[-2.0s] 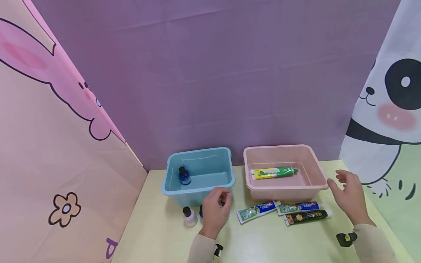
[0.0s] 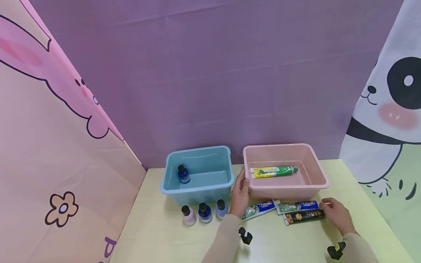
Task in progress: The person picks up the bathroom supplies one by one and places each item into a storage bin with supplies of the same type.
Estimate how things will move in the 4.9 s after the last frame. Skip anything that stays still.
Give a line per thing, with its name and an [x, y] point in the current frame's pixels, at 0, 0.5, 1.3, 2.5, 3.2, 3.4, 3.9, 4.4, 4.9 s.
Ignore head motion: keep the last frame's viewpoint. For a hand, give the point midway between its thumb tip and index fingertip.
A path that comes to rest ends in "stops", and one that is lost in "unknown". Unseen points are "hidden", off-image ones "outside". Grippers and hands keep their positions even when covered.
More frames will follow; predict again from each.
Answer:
blue and green Crest toothpaste tube: [298, 207] [298, 207] [298, 206] [300, 206] [301, 206] [300, 205] [300, 203] [300, 201] [299, 198]
right hand: [313, 199] [312, 199] [313, 197] [312, 198] [312, 197] [313, 196] [313, 193] [313, 190] [310, 185]

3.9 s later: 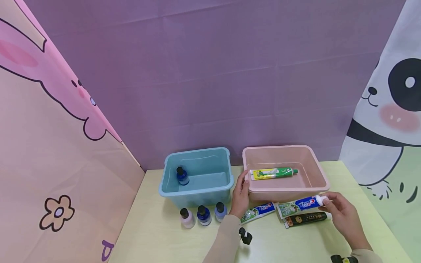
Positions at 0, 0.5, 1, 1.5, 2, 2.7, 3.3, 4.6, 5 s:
blue and green Crest toothpaste tube: [300, 205] [300, 204] [299, 201] [298, 198] [296, 193] [297, 182] [295, 174] [288, 165] [286, 163]
right hand: [313, 195] [313, 192] [310, 187] [311, 184] [310, 178] [313, 169] [310, 161] [297, 149] [294, 147]

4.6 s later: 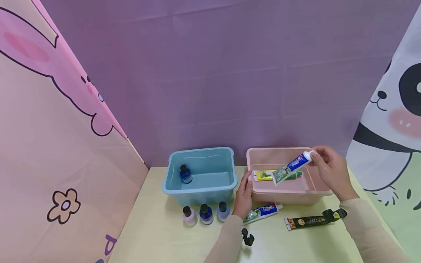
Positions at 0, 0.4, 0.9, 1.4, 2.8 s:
blue and green Crest toothpaste tube: [292, 167] [291, 165] [285, 163] [281, 163] [270, 161]
right hand: [302, 152] [299, 149] [291, 147] [286, 146] [270, 144]

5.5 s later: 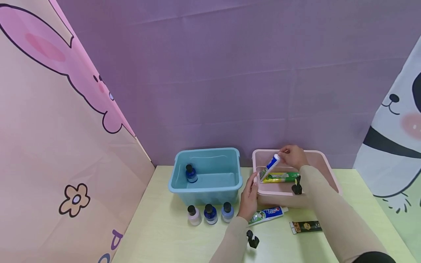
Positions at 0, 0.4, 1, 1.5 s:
right hand: [271, 154] [277, 158] [283, 163] [287, 167]

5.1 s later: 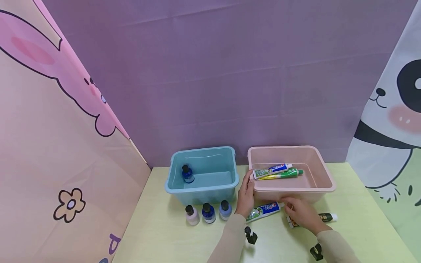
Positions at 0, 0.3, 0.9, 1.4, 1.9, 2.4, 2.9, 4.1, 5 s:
blue and green Crest toothpaste tube: [264, 210] [264, 210] [264, 210] [265, 210] [265, 210] [266, 210] [267, 209] [270, 208] [273, 204]
right hand: [274, 202] [273, 203] [274, 206] [273, 209] [274, 210] [274, 210] [276, 208] [278, 202] [282, 194]

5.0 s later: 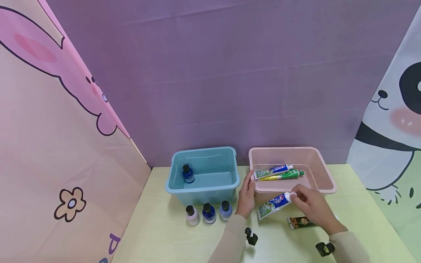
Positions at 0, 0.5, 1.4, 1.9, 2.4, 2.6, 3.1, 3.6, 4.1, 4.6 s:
blue and green Crest toothpaste tube: [275, 205] [278, 201] [280, 194] [279, 189] [280, 183] [281, 180] [281, 172] [281, 167] [280, 164] [278, 161]
right hand: [283, 195] [286, 191] [289, 183] [290, 176] [292, 169] [293, 166] [293, 159] [291, 154] [290, 149] [287, 145]

